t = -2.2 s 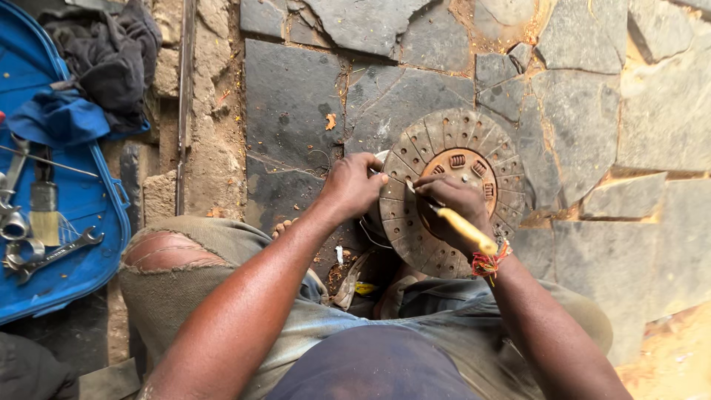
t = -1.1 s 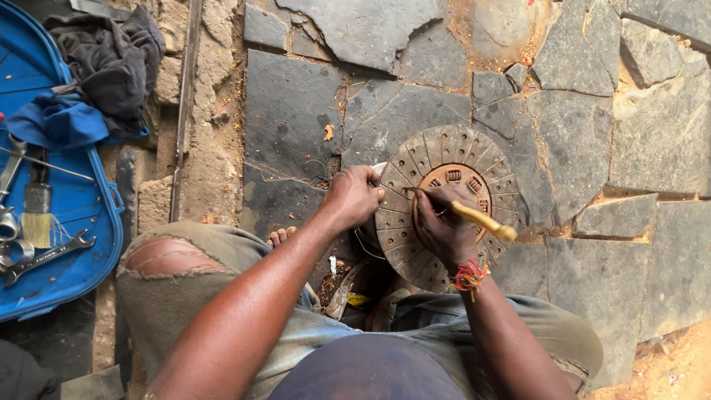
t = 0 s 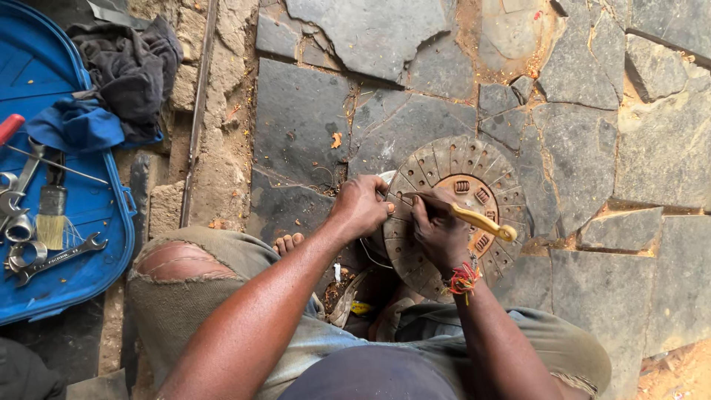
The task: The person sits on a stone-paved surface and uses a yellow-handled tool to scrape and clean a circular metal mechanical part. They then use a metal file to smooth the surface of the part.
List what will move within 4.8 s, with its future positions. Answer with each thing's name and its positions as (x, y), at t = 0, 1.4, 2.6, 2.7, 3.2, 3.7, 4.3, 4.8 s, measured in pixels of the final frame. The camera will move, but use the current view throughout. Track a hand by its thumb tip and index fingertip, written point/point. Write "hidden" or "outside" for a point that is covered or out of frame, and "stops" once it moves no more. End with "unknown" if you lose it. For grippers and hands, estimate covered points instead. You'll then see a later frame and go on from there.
yellow-handled knife: (463, 213) (434, 250) (452, 243) (475, 248) (476, 211) (466, 203) (466, 212) (467, 232)
left hand: (392, 208)/(384, 191) (388, 209)/(385, 193) (389, 210)/(388, 191) (389, 213)/(387, 193) (393, 207)/(381, 197) (391, 204)/(379, 198) (391, 205)/(379, 194) (395, 183)/(384, 192)
right hand: (416, 199)/(417, 196) (405, 207)/(403, 211) (419, 206)/(418, 210) (431, 213)/(428, 214) (428, 207)/(430, 202) (417, 188)/(419, 189) (424, 193)/(427, 197) (423, 223)/(426, 218)

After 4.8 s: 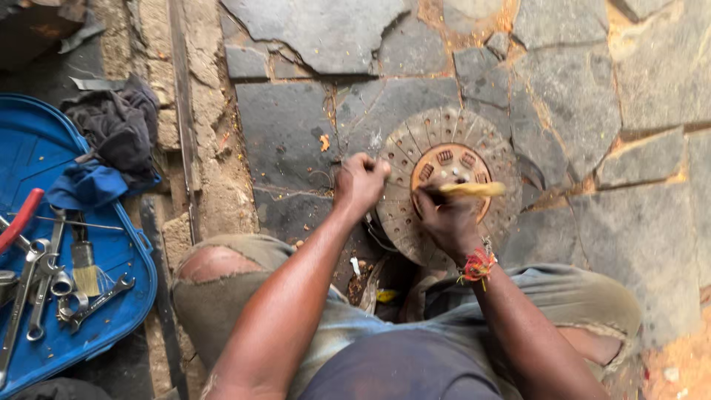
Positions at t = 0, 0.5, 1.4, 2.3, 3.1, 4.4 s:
yellow-handled knife: (460, 190) (471, 228) (459, 253) (462, 244) (456, 259) (454, 255)
left hand: (386, 163)/(379, 174) (371, 182)/(364, 194) (381, 183)/(388, 203) (384, 188)/(391, 205) (390, 201)/(385, 204) (394, 197)/(380, 200)
right hand: (417, 192)/(419, 186) (425, 220)/(425, 214) (429, 217)/(433, 217) (416, 221)/(416, 223) (419, 239)/(420, 240) (417, 233)/(418, 232)

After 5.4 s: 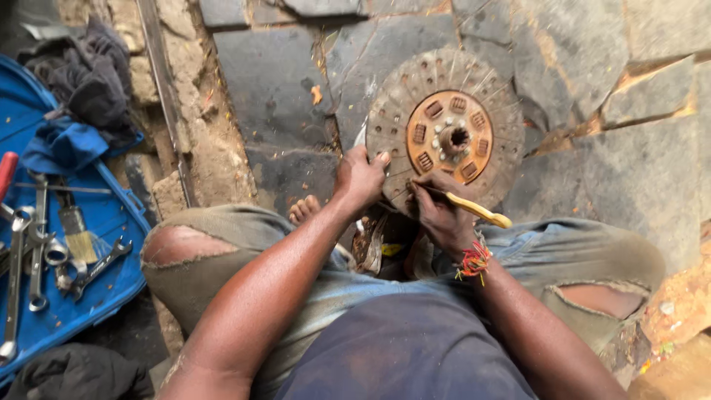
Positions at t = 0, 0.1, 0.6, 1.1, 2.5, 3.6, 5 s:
yellow-handled knife: (461, 202) (476, 204) (463, 201) (460, 201) (458, 208) (455, 208) (473, 195)
left hand: (387, 154)/(377, 157) (388, 153)/(378, 152) (387, 155)/(377, 155) (386, 157)/(379, 154) (392, 169)/(388, 154) (394, 165)/(388, 151) (398, 183)/(377, 151)
right hand: (417, 188)/(418, 186) (420, 185)/(420, 183) (410, 194)/(412, 194) (411, 194)/(414, 192) (411, 193)/(411, 191) (407, 189)/(409, 189) (422, 175)/(423, 174)

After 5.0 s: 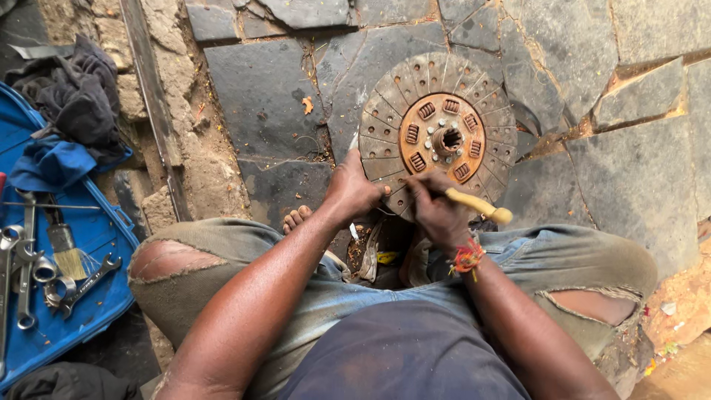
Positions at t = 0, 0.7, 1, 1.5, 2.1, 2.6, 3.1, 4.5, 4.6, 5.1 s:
yellow-handled knife: (461, 198) (461, 194) (453, 200) (459, 195) (450, 199) (487, 188) (471, 191) (468, 218) (464, 226) (488, 204)
left hand: (388, 189)/(366, 158) (388, 189)/(369, 159) (388, 184)/(370, 155) (389, 183)/(370, 154) (386, 183)/(372, 155) (387, 181)/(375, 152) (386, 182)/(374, 154) (387, 180)/(374, 153) (389, 177)/(379, 140) (393, 179)/(376, 149)
right hand: (410, 180)/(411, 179) (411, 182)/(412, 182) (409, 183)/(411, 180) (411, 176)/(415, 174) (408, 184)/(412, 181) (429, 181)/(428, 180) (419, 182)/(420, 179) (420, 212)/(422, 218) (420, 201)/(424, 205) (436, 186)/(433, 192)

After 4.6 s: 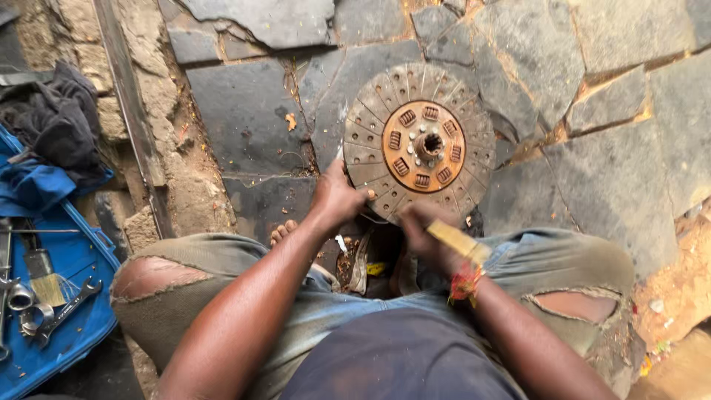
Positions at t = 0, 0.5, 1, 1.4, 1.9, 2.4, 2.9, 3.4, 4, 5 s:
yellow-handled knife: (447, 233) (468, 212) (456, 218) (484, 210) (472, 203) (468, 198) (469, 200) (472, 193) (461, 207) (507, 181)
left hand: (373, 190)/(362, 155) (377, 192)/(360, 163) (371, 196)/(359, 174) (372, 193)/(358, 169) (372, 187)/(355, 159) (373, 188)/(354, 158) (369, 189)/(354, 166) (365, 190)/(349, 167) (363, 189)/(347, 166) (383, 229)/(392, 212)
right hand: (403, 210)/(407, 215) (418, 197)/(416, 203) (411, 204)/(412, 207) (433, 198)/(430, 196) (420, 205)/(423, 204) (417, 206)/(418, 206) (416, 206)/(415, 206) (417, 202)/(413, 205) (411, 212)/(409, 211) (449, 178)/(448, 180)

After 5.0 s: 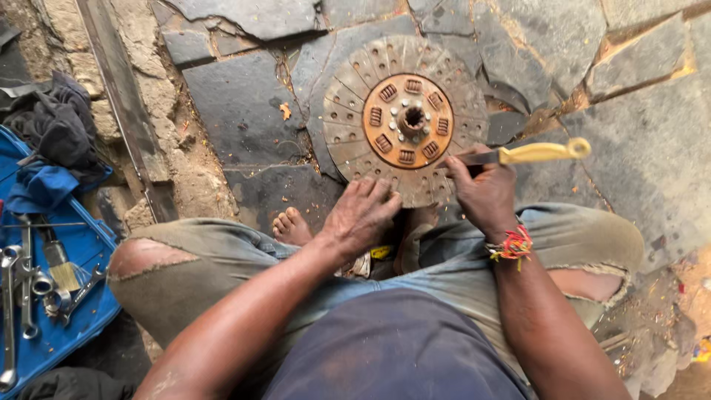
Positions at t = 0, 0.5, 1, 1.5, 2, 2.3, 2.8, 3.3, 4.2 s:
round metal clutch disc: (405, 121) (419, 123) (407, 120) (414, 124) (428, 120) (429, 125) (431, 128) (431, 134) (434, 133)
yellow-handled knife: (515, 156) (390, 209) (350, 214) (358, 179) (363, 185) (368, 214) (309, 154) (352, 214) (323, 182)
left hand: (387, 213)/(395, 196) (407, 227)/(405, 205) (375, 206)/(371, 206) (370, 185)/(369, 185) (372, 190)/(375, 184) (371, 210)/(375, 198) (344, 182)/(343, 176) (372, 204)/(377, 201) (361, 192)/(362, 190)
right hand: (451, 157)/(453, 159) (392, 229)/(382, 211) (431, 143)/(470, 101) (420, 147)/(455, 105) (381, 187)/(432, 115) (380, 188)/(429, 118) (383, 188)/(428, 120) (385, 194)/(430, 124) (392, 188)/(432, 122)

